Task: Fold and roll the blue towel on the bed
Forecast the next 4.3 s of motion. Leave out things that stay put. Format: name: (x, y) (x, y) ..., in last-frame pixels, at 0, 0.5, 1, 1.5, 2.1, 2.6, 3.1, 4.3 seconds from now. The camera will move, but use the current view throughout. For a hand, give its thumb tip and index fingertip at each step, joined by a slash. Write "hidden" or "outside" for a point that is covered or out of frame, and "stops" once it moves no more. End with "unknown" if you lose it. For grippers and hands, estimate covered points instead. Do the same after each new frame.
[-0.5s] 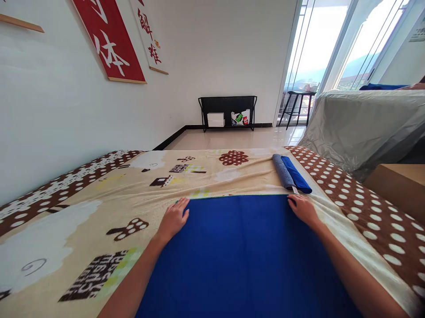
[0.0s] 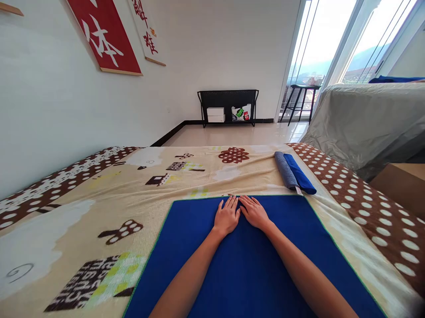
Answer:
blue towel with green trim: (243, 253) (244, 254) (242, 253) (243, 259) (240, 262) (242, 265) (244, 269) (243, 251)
left hand: (240, 211)/(240, 199) (237, 211)/(237, 198) (188, 209)/(185, 199) (237, 273)/(241, 244) unknown
right hand: (238, 211)/(238, 201) (242, 212)/(240, 201) (296, 207)/(294, 197) (255, 264)/(246, 242) outside/(351, 299) unknown

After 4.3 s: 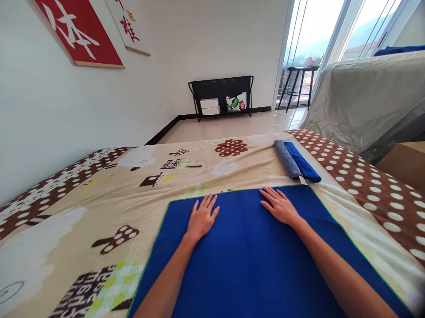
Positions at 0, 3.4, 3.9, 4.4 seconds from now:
blue towel with green trim: (247, 249) (249, 252) (255, 252) (251, 188)
left hand: (218, 209)/(218, 197) (244, 191)/(241, 186) (240, 179)/(237, 175) (88, 127)/(92, 138)

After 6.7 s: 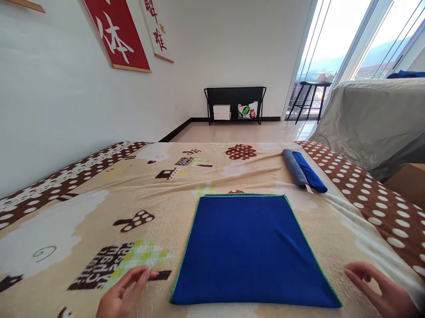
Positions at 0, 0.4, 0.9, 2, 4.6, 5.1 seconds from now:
left hand: (152, 271)/(152, 271) (208, 196)/(205, 194) (205, 195)/(203, 194) (203, 191)/(201, 191) unknown
right hand: (343, 276)/(344, 272) (278, 195)/(280, 195) (280, 196)/(283, 197) (282, 190)/(285, 191) (333, 292)/(331, 288) (338, 293)/(338, 303)

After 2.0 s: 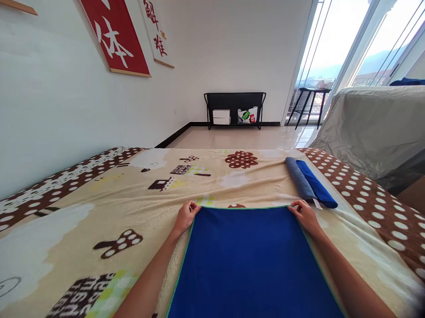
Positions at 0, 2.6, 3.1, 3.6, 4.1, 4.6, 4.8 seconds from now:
blue towel with green trim: (250, 261) (250, 264) (251, 271) (251, 274) (251, 272) (248, 269) (247, 269)
right hand: (288, 206)/(291, 206) outside outside outside/(340, 304) outside/(300, 290) (239, 233)/(238, 218) (261, 227)/(261, 212)

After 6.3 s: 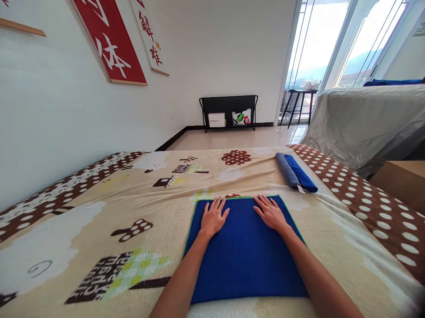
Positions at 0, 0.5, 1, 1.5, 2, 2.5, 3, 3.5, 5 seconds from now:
left hand: (227, 210)/(225, 200) (234, 255)/(235, 234) (227, 272)/(231, 246) (195, 297)/(200, 269) (170, 308)/(186, 292) (170, 292)/(176, 291) (174, 285)/(175, 279) (183, 283)/(185, 278) (260, 307)/(260, 284)
right hand: (255, 210)/(255, 199) (258, 249)/(254, 229) (270, 268)/(264, 244) (303, 293)/(299, 264) (330, 303)/(316, 283) (329, 287)/(325, 279) (327, 281)/(328, 272) (314, 286)/(320, 277) (259, 308)/(253, 276)

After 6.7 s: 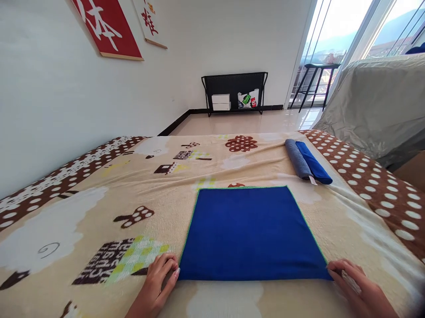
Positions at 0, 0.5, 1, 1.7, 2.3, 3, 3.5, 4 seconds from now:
left hand: (177, 270)/(177, 277) (173, 276)/(185, 269) (171, 276)/(182, 269) (174, 270)/(180, 265) (221, 285)/(234, 266) (229, 288)/(234, 261) (211, 269)/(212, 246) (214, 255)/(212, 233)
right hand: (332, 280)/(329, 272) (337, 288)/(326, 272) (332, 280)/(326, 269) (330, 269)/(330, 266) (282, 290)/(270, 264) (278, 289)/(275, 260) (284, 271)/(286, 243) (284, 254)/(284, 229)

